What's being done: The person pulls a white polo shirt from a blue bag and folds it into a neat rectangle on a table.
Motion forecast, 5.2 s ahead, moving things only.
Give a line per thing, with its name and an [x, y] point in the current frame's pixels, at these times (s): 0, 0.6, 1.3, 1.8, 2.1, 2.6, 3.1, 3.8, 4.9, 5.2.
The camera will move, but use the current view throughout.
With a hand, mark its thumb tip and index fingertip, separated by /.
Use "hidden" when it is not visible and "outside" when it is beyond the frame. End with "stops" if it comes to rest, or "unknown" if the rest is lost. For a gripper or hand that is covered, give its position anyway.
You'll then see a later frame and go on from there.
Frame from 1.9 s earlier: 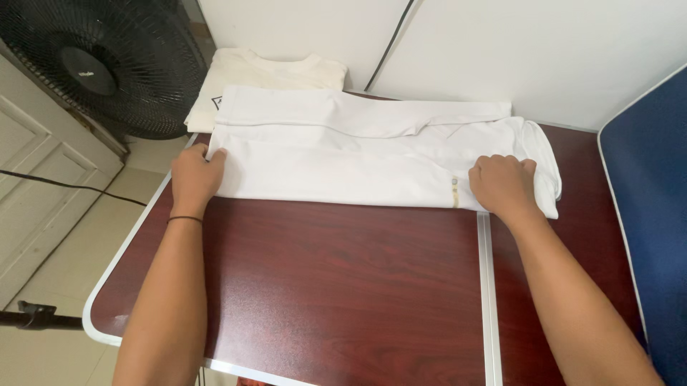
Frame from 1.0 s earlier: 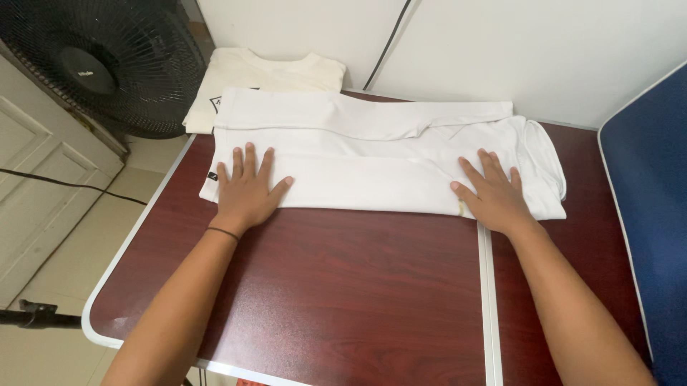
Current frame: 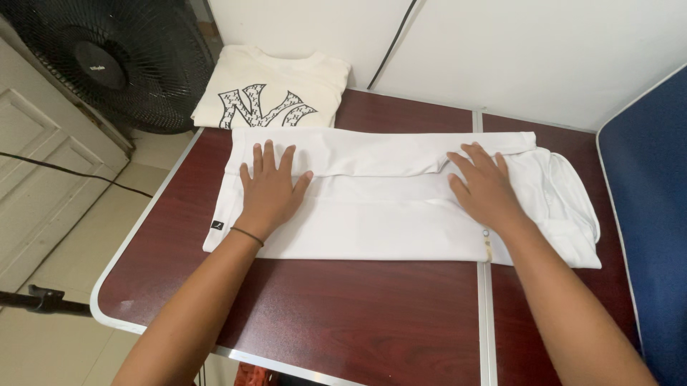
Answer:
left hand: [310, 179]/[290, 151] [298, 186]/[290, 159] [278, 179]/[284, 175] [317, 174]/[327, 161] [355, 173]/[352, 150] [267, 157]/[242, 136] [347, 187]/[333, 160] [359, 199]/[345, 165] [333, 198]/[327, 196] [333, 194]/[328, 193]
right hand: [451, 180]/[450, 156] [441, 187]/[445, 162] [443, 176]/[437, 172] [408, 171]/[406, 158] [389, 171]/[393, 147] [464, 162]/[484, 141] [415, 196]/[429, 174] [421, 182]/[429, 160] [468, 181]/[469, 185] [466, 179]/[469, 181]

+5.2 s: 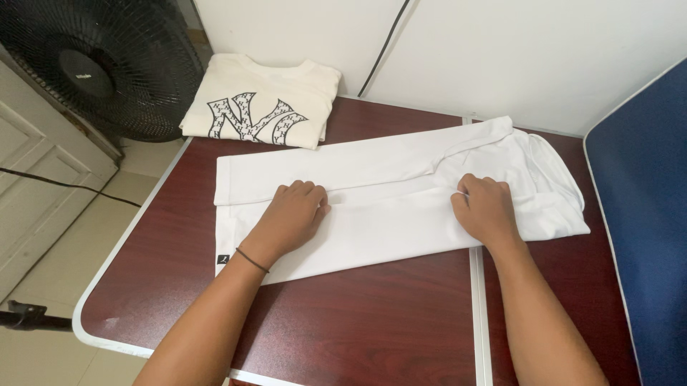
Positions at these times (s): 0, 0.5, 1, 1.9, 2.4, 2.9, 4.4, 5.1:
white polo shirt: [393, 196] [397, 195] [392, 193] [394, 191] [389, 194] [392, 192] [424, 200] [421, 201]
left hand: [326, 207]/[320, 206] [309, 202]/[298, 204] [302, 209]/[292, 205] [299, 196]/[287, 179] [362, 251]/[354, 203] [360, 251]/[352, 203] [391, 242]/[381, 204] [272, 179]/[263, 169]
right hand: [459, 192]/[462, 194] [462, 187]/[467, 184] [458, 193]/[461, 192] [455, 193]/[459, 181] [385, 232]/[379, 207] [444, 203]/[452, 172] [442, 189]/[449, 165] [277, 285]/[310, 246]

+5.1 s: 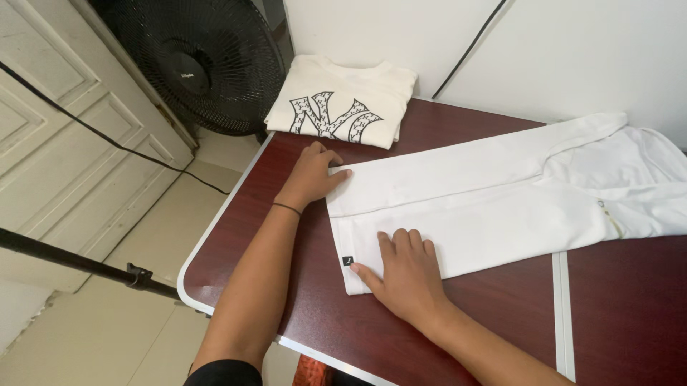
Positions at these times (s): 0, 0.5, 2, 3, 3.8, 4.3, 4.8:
white polo shirt: [499, 200] [497, 199] [491, 208] [519, 206] [518, 205] [513, 210] [509, 207]
left hand: [347, 174]/[339, 165] [340, 179]/[328, 174] [338, 158]/[334, 148] [471, 144]/[465, 154] [438, 164]/[433, 147] [444, 167]/[432, 161] [435, 179]/[425, 162]
right hand: [355, 269]/[384, 237] [357, 266]/[379, 235] [365, 251]/[351, 238] [495, 219]/[486, 204] [504, 221]/[517, 209] [485, 221]/[510, 200] [485, 221]/[501, 192]

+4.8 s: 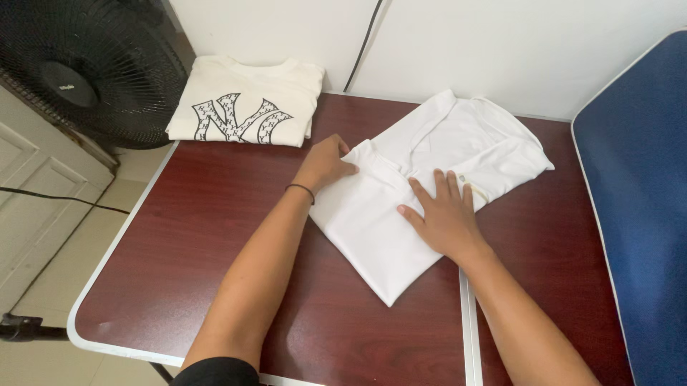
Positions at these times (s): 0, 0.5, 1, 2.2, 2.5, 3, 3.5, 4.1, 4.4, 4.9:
white polo shirt: [422, 193] [413, 207] [406, 205] [397, 210] [399, 211] [406, 214] [398, 209] stops
left hand: [353, 173]/[343, 156] [358, 184]/[336, 162] [368, 160]/[354, 158] [367, 183]/[361, 164] [361, 190]/[343, 190] [356, 214]/[341, 204] [344, 218]/[322, 188] [388, 261]/[379, 209] [386, 266]/[377, 209] [385, 286]/[382, 225]
right hand: [400, 210]/[414, 179] [410, 211]/[425, 183] [407, 195]/[427, 174] [420, 198]/[425, 181] [457, 208]/[451, 191] [471, 234]/[480, 213] [456, 231]/[470, 233] [403, 259]/[401, 224] [417, 264]/[418, 222] [407, 283]/[411, 234]

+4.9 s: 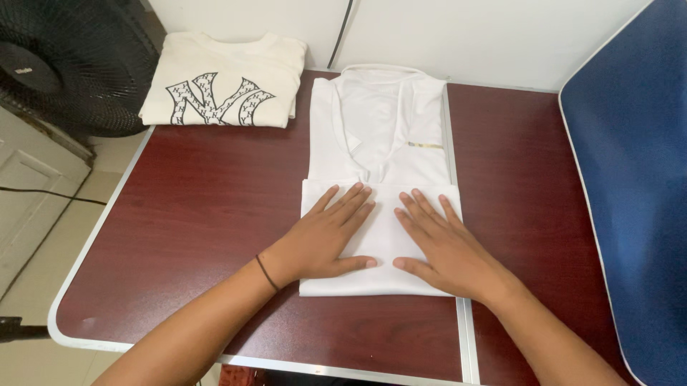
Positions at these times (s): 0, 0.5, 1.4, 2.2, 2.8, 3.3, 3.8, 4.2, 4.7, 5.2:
left hand: [373, 265]/[369, 203] [358, 284]/[350, 200] [361, 248]/[357, 187] [304, 218]/[330, 218] [318, 210]/[329, 205] [322, 215]/[336, 208] [316, 166]/[332, 160] [325, 159]/[317, 170] [308, 134]/[300, 139] [317, 179]/[313, 141]
right hand: [396, 261]/[400, 211] [403, 270]/[412, 210] [404, 251]/[413, 198] [473, 252]/[434, 227] [456, 226]/[439, 221] [472, 227]/[453, 226] [481, 157]/[467, 146] [444, 157]/[443, 164] [448, 150]/[452, 155] [445, 168]/[449, 168]

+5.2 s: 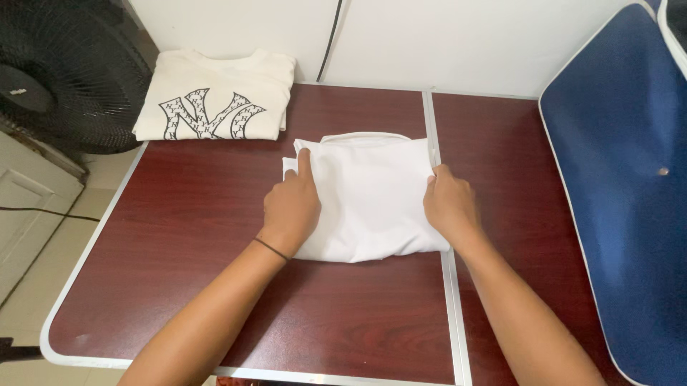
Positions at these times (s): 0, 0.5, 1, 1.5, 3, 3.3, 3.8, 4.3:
white polo shirt: [364, 197] [358, 201] [330, 200] [330, 200] [330, 200] [330, 200] [324, 176] [315, 171]
left hand: [306, 193]/[301, 155] [301, 184]/[299, 163] [347, 184]/[334, 154] [322, 181]/[304, 148] [336, 210]/[316, 167] [321, 198]/[310, 170] [303, 191]/[302, 184] [296, 185]/[296, 183]
right hand: [431, 178]/[434, 177] [428, 185]/[441, 174] [374, 178]/[387, 152] [397, 177]/[417, 150] [391, 196]/[407, 161] unknown

